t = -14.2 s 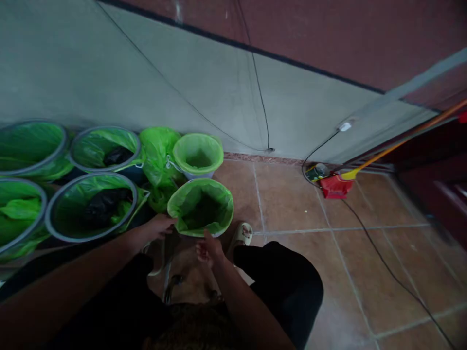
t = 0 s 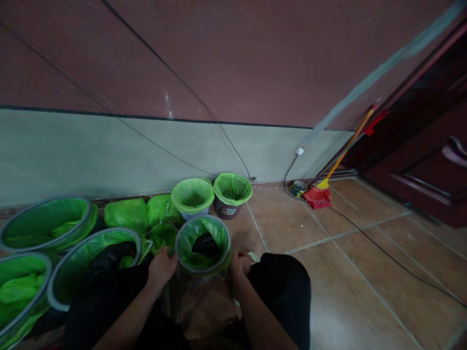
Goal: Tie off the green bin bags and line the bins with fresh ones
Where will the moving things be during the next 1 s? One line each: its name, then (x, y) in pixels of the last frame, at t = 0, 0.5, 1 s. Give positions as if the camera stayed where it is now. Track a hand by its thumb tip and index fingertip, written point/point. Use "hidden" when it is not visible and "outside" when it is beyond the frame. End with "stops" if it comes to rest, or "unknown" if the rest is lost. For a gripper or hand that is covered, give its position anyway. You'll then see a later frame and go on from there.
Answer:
left hand: (174, 253)/(171, 253) (178, 255)/(178, 259) (175, 243)/(174, 245)

